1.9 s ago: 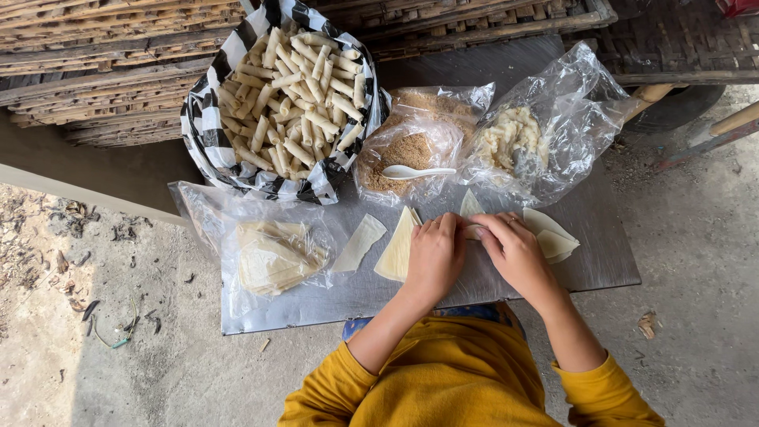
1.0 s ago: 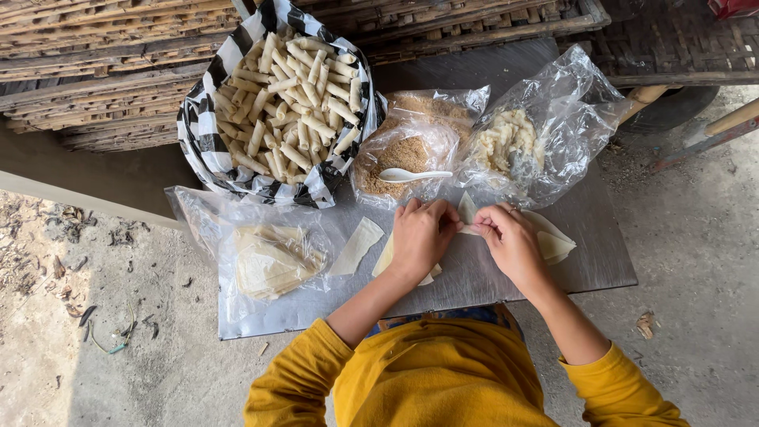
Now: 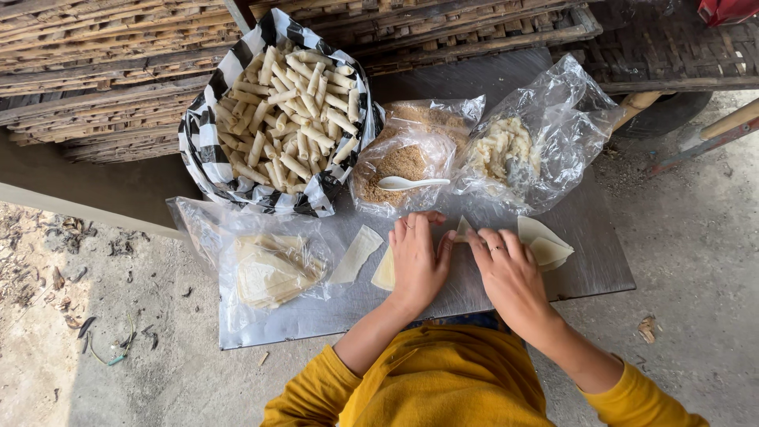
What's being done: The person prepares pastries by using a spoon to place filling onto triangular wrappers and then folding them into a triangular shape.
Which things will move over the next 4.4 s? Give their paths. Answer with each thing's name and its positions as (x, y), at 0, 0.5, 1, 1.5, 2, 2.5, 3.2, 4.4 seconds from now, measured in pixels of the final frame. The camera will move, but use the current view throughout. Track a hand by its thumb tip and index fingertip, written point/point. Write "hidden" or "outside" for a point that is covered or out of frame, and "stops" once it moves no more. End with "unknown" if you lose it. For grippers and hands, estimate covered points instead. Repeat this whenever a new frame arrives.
pale pastry wrapper roll: (464, 232) (463, 212) (440, 225) hidden hidden hidden hidden hidden
patched triangular pastry wrapper: (544, 243) (544, 243) (544, 243) (531, 248) (488, 252) (477, 239) stops
left hand: (450, 237)/(441, 219) (451, 240)/(442, 224) (443, 227)/(439, 209) (361, 204)/(353, 181) (473, 255)/(456, 231) (475, 253)/(450, 219) (466, 254)/(455, 228) (468, 251)/(457, 228)
right hand: (489, 263)/(475, 232) (478, 226)/(464, 204) (496, 253)/(496, 234) (545, 246)/(556, 238) (495, 259)/(506, 240) (486, 250)/(497, 235) (502, 249)/(507, 242) (528, 192)/(510, 188)

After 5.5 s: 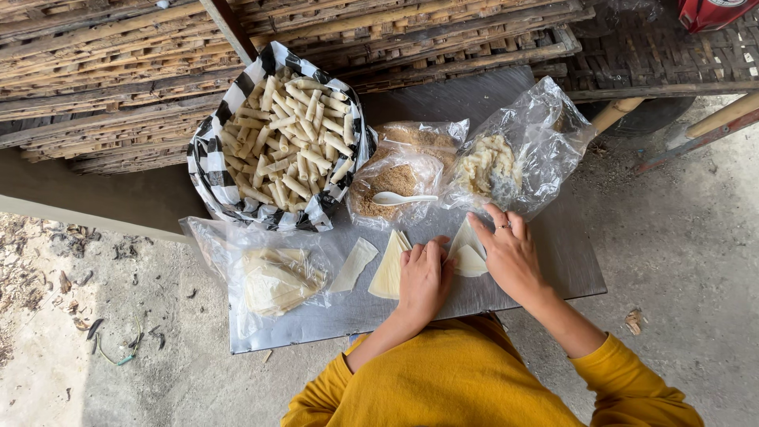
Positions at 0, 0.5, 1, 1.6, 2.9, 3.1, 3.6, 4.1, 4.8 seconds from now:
white plastic spoon: (401, 198) (401, 198) (401, 198) (401, 198) (401, 198) (401, 198) (400, 199) (398, 190) (477, 238)
right hand: (496, 241)/(473, 216) (497, 241)/(473, 219) (501, 250)/(468, 230) (492, 238)/(469, 221) (499, 252)/(476, 236) (495, 255)/(479, 241) (421, 205)/(424, 187) (414, 196)/(411, 184) (509, 253)/(507, 238)

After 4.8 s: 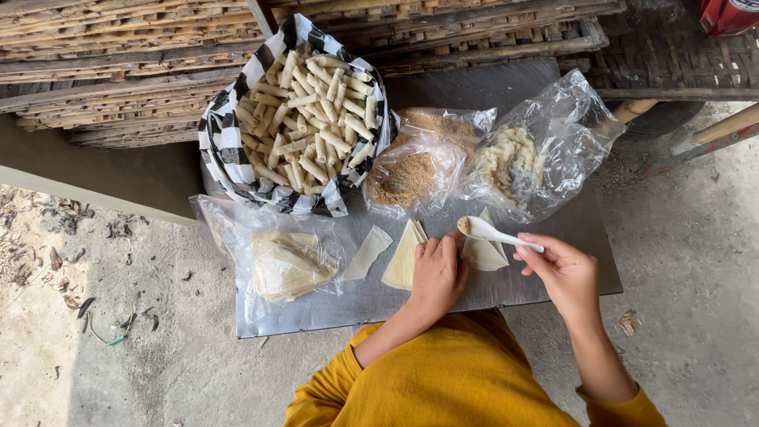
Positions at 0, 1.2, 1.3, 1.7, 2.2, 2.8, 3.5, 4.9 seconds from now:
patched triangular pastry wrapper: (486, 248) (486, 248) (486, 248) (486, 248) (486, 241) (487, 234) (486, 232) (486, 225)
white plastic spoon: (492, 232) (478, 218) (447, 203) (414, 184) stops
left hand: (468, 258)/(461, 235) (466, 257)/(461, 232) (466, 263)/(461, 236) (468, 263)/(466, 237) (468, 269)/(472, 251) (472, 251)/(473, 250) (469, 247)/(471, 242) (474, 234)/(470, 215)
right hand: (524, 249)/(523, 234) (509, 239)/(512, 229) (477, 219)/(479, 206) (506, 223)/(513, 217) (502, 254)/(514, 239) (487, 266)/(501, 241) (488, 245)/(493, 238) (503, 259)/(490, 233)

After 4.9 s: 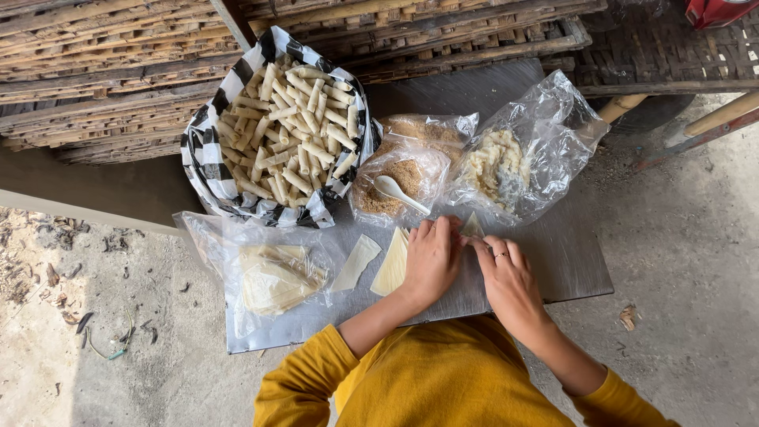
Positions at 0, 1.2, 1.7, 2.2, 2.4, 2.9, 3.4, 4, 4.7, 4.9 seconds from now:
patched triangular pastry wrapper: (471, 232) (448, 247) hidden hidden hidden hidden hidden hidden hidden hidden
triangular pastry wrapper: hidden hidden (394, 262) (452, 249) stops
left hand: (461, 241)/(456, 222) (448, 249)/(436, 216) (330, 188)/(311, 160) (408, 250)/(401, 238) (436, 272)/(425, 257) (443, 265)/(428, 261) (447, 263)/(429, 257) (443, 263)/(433, 257) (350, 386)/(351, 390) (338, 405)/(337, 409)
right hand: (492, 264)/(478, 238) (468, 253)/(469, 231) (400, 292)/(396, 284) (464, 271)/(460, 263) (475, 269)/(474, 245) (528, 192)/(505, 170) (527, 190)/(502, 170) (489, 234)/(459, 220) (491, 248)/(458, 225) (485, 246)/(456, 220)

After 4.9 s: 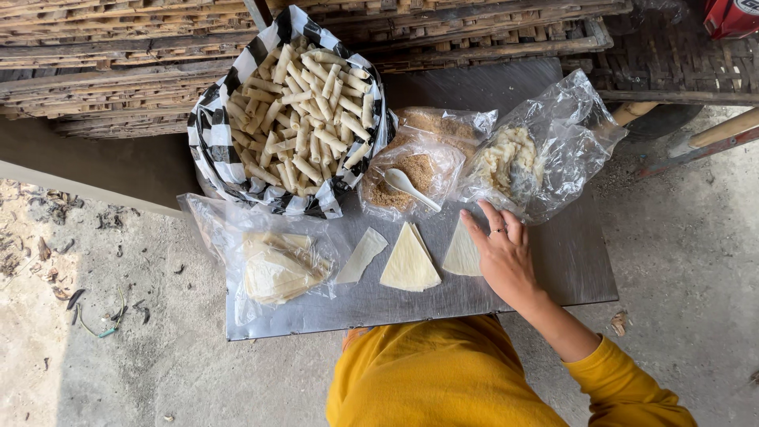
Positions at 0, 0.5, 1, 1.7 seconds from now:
left hand: (336, 394)/(335, 399) (328, 387)/(327, 391) (334, 381)/(332, 386) (377, 344)/(375, 352)
right hand: (493, 241)/(465, 214) (511, 250)/(485, 228) (505, 240)/(479, 221) (461, 262)/(458, 232)

